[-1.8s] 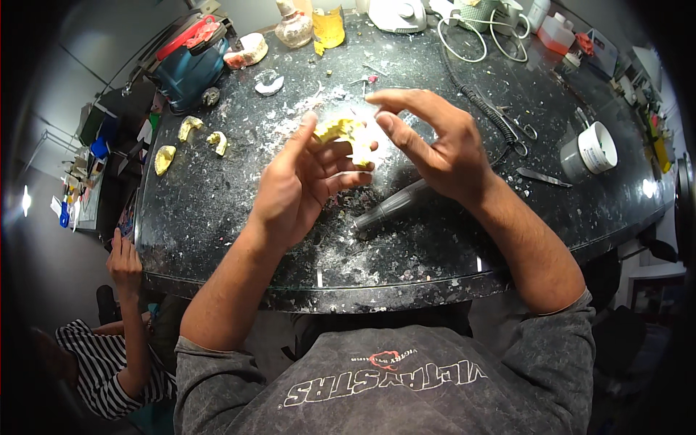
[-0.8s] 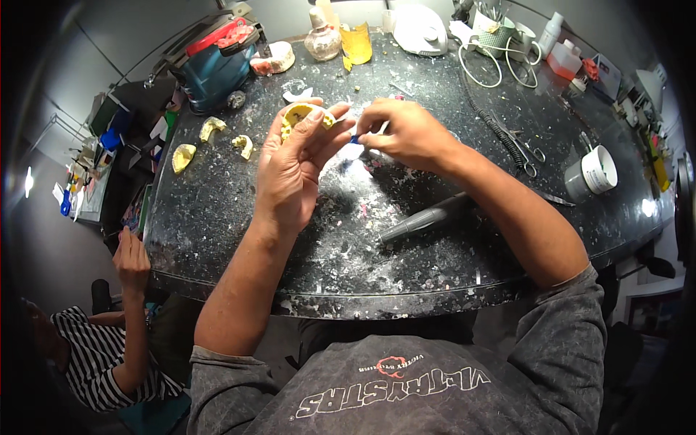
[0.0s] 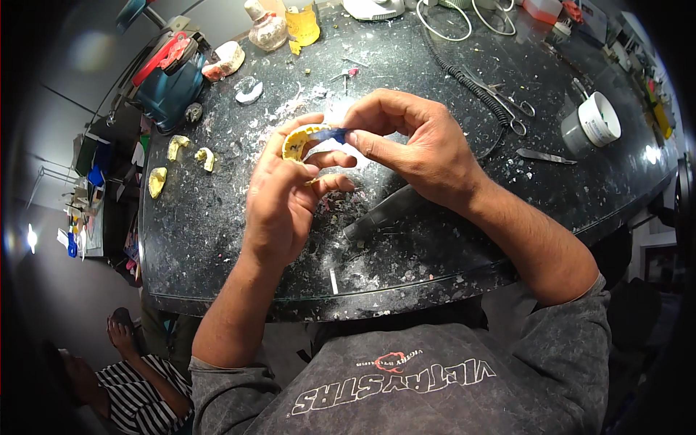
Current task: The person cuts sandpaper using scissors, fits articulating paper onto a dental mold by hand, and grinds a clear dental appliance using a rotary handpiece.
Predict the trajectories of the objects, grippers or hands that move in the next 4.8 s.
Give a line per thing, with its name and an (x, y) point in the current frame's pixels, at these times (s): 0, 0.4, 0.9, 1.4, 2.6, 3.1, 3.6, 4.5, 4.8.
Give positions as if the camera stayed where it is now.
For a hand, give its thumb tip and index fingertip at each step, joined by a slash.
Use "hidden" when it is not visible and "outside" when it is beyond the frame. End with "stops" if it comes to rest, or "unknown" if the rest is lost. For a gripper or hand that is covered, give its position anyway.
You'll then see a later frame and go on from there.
yellow dental mold: (296, 141) (316, 180) (314, 183) (311, 182) (298, 162) (320, 173) (317, 179) (327, 184) (302, 165)
blue articulating paper strip: (329, 135) (331, 143) (337, 145) (330, 144) (312, 136) (321, 137) (322, 145) (324, 146) (327, 148)
clear dental appliance: hidden hidden hidden hidden (313, 170) (323, 160) (318, 167) (330, 159) (325, 161)
left hand: (315, 160)/(316, 115) (312, 136)/(340, 130) (306, 131)/(338, 135) (313, 140)/(338, 137) (326, 152)/(303, 96) (301, 137)/(339, 128) (295, 141)/(335, 134) (319, 152)/(343, 133) (327, 182)/(310, 103)
right hand: (353, 138)/(348, 129) (348, 145)/(344, 134) (349, 157)/(347, 137) (347, 158)/(344, 135) (340, 161)/(337, 137) (351, 151)/(344, 129) (348, 162)/(337, 135) (344, 163)/(334, 136) (344, 171)/(340, 136)

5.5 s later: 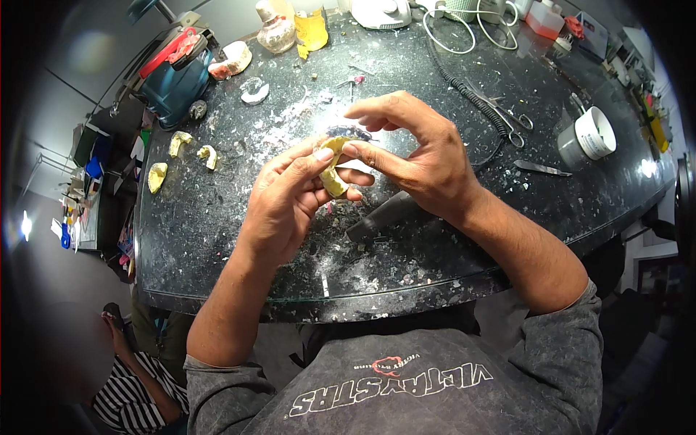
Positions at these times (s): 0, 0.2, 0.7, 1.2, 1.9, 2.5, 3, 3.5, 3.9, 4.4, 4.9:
yellow dental mold: (332, 163) (331, 163) (329, 168) (323, 169) (319, 168) (323, 170) (326, 175) (319, 175) (322, 181) (328, 179) (338, 182)
blue articulating paper strip: (348, 133) (354, 132) (334, 137) (345, 143) (335, 136) (339, 142) (344, 144) (335, 139) (326, 140) (330, 143) (339, 146)
clear dental appliance: (336, 144) (333, 146) (332, 158) (396, 76) hidden hidden hidden hidden (334, 160) (330, 160) (337, 161)
left hand: (322, 147)/(349, 139) (303, 139)/(345, 140) (305, 141)/(337, 134) (317, 139)/(335, 133) (307, 140)/(318, 127) (298, 129)/(337, 135) (314, 138)/(342, 143) (317, 141)/(332, 144) (313, 143)/(330, 141) (310, 141)/(342, 144) (324, 150)/(352, 142)
right hand: (352, 148)/(359, 126) (358, 149)/(359, 124) (357, 157)/(356, 134) (400, 95)/(384, 74) (363, 140)/(367, 132) (367, 145)/(374, 138) (366, 146)/(377, 143) (384, 103)/(369, 90) (359, 144)/(347, 123) (359, 161)/(344, 136) (354, 158)/(349, 137)

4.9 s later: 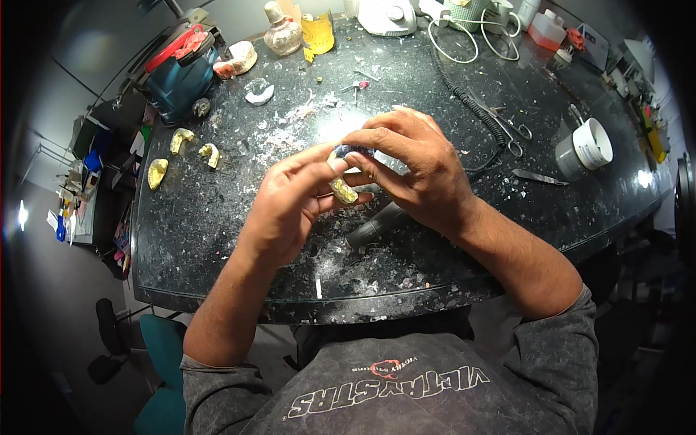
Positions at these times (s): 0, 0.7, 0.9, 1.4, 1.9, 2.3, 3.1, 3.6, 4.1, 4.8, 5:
yellow dental mold: (341, 185) (327, 152) (330, 144) (342, 177) (343, 183) (358, 134) (346, 166) (351, 169) (335, 140) (340, 146) (344, 156)
blue articulating paper strip: (344, 150) (348, 140) (349, 141) (345, 157) (348, 155) (357, 107) hidden hidden (362, 145) (371, 170) (373, 168)
clear dental appliance: (341, 164) (340, 153) (343, 153) (345, 163) (348, 159) (361, 121) (358, 155) (370, 162) (413, 140) hidden hidden
left hand: (330, 153)/(356, 146) (347, 169)/(340, 137) (346, 170)/(339, 137) (340, 176)/(334, 151) (340, 172)/(338, 155) (356, 181)/(336, 110) (323, 157)/(366, 159) (329, 157)/(377, 165) (306, 150)/(346, 136) (310, 155)/(361, 145) (314, 154)/(363, 137)
right hand: (359, 162)/(355, 141) (364, 160)/(357, 135) (366, 163)/(358, 136) (364, 174)/(356, 149) (362, 165)/(361, 153) (374, 125)/(368, 136) (367, 167)/(356, 137) (372, 168)/(372, 147) (401, 118)/(400, 101) (370, 148)/(371, 148) (367, 149)/(375, 142)

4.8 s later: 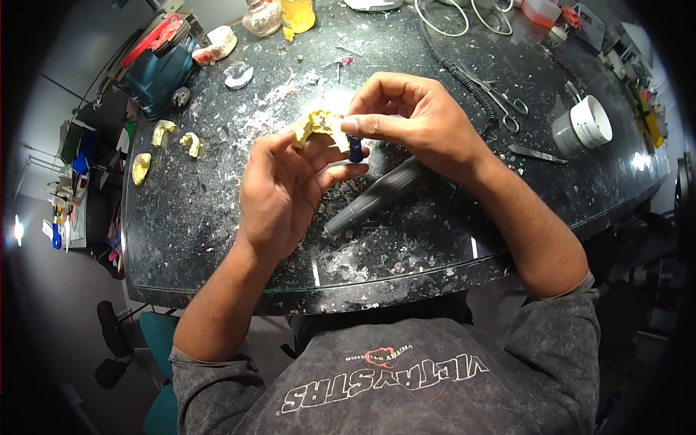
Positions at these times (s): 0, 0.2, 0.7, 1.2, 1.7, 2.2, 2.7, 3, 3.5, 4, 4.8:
yellow dental mold: (320, 124) (325, 134) (322, 136) (302, 132) (320, 144) (326, 147) (321, 143) (321, 142) (315, 123) (313, 117) (334, 129)
blue articulating paper strip: (355, 148) (356, 145) (354, 142) (331, 130) (353, 148) (358, 148) (355, 146) (355, 153) (337, 126) (342, 109) (362, 129)
clear dental appliance: hidden hidden hidden (390, 108) (329, 123) (331, 125) (326, 123) (324, 127) (332, 120) (325, 106) (343, 123)
left hand: (287, 135)/(343, 122) (290, 134)/(345, 113) (351, 155)/(347, 123) (330, 143)/(326, 117) (346, 159)/(343, 122) (352, 163)/(352, 129) (349, 158)/(346, 123) (350, 159)/(342, 113) (300, 116)/(330, 97) (285, 114)/(326, 144) (320, 132)/(347, 170)
right hand: (351, 123)/(353, 124) (348, 125)/(357, 117) (346, 114)/(349, 112) (396, 106)/(407, 94) (347, 128)/(337, 109) (351, 130)/(331, 111) (352, 123)/(334, 107) (347, 130)/(336, 113) (351, 92)/(364, 108) (350, 103)/(346, 137) (350, 99)/(352, 148)

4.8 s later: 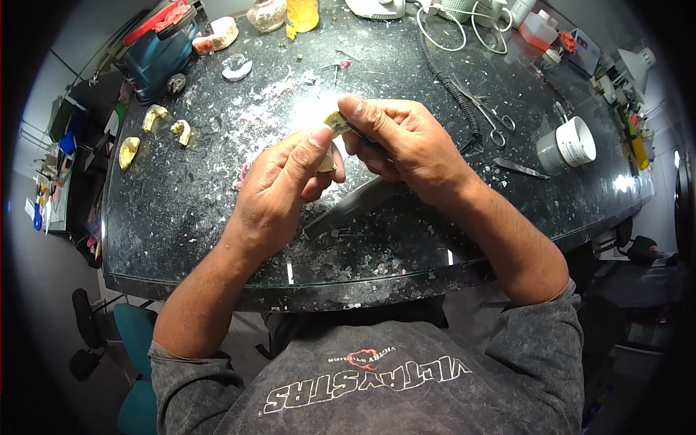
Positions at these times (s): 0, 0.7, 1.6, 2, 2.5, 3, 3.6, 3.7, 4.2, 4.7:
yellow dental mold: (333, 127) (314, 119) (305, 116) (287, 119) (267, 124) (248, 129) stops
blue articulating paper strip: (358, 130) (344, 118) (329, 123) (308, 124) (283, 126) (260, 129) stops
clear dental appliance: (338, 124) (323, 105) (394, 74) (333, 94) (287, 140) (405, 151) (405, 151) (405, 151) (405, 151) (395, 155)
gray rotary handpiece: (357, 202) (357, 202) (357, 202) (357, 202) (356, 195) (372, 138) (359, 127) (360, 123) (371, 129) (421, 192)
gray conical grinding bit: hidden hidden hidden hidden hidden hidden (340, 7) (353, 2) (387, 17) (437, 70)
left hand: (318, 130)/(339, 169) (278, 128)/(328, 109) (281, 105)/(318, 105) (299, 102)/(321, 89) (315, 137)/(320, 110) (398, 133)/(402, 120) (368, 128)/(389, 140) (366, 126)/(388, 141) (372, 129)/(387, 147) (410, 198)/(396, 163)
right hand: (349, 101)/(345, 149) (363, 85)/(353, 156) (396, 74)/(398, 52) (355, 97)/(360, 71) (360, 209)/(356, 179) (355, 31)/(361, 45) (343, 19)/(336, 11) (365, 12)/outside (392, 33)/(387, 3) (425, 53)/(367, 56)

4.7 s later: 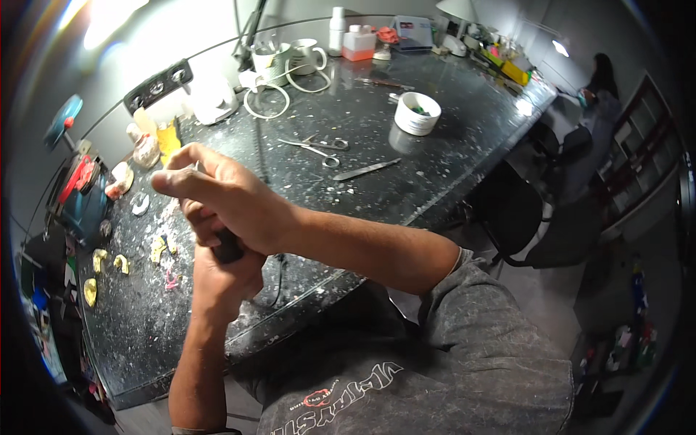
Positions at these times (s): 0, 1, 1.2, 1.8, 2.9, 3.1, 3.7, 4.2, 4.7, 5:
clear dental appliance: (241, 224) (241, 234) hidden hidden (191, 217) (178, 217) (177, 221) (186, 220) stops
gray rotary handpiece: (223, 239) (297, 90) (247, 93) (236, 93) (252, 193) (252, 188) (229, 214) (237, 203) (245, 192) (243, 194)
gray conical grinding bit: (194, 170) hidden hidden hidden (187, 166) (186, 167) (182, 219) (188, 216) stops
left hand: (256, 247)/(238, 229) (249, 240)/(240, 217) (245, 231)/(242, 226) (201, 240)/(181, 222) (204, 234)/(187, 197) (191, 228)/(178, 195) (185, 228)/(167, 199) (186, 234)/(172, 209) stops
right hand: (162, 179)/(170, 181) (257, 92)/(245, 90) (214, 89)/(217, 84) (211, 98)/(217, 89) (210, 216)/(206, 174) (212, 204)/(207, 165) (218, 240)/(207, 193) (222, 216)/(216, 184) (228, 202)/(217, 180) (225, 204)/(216, 184)

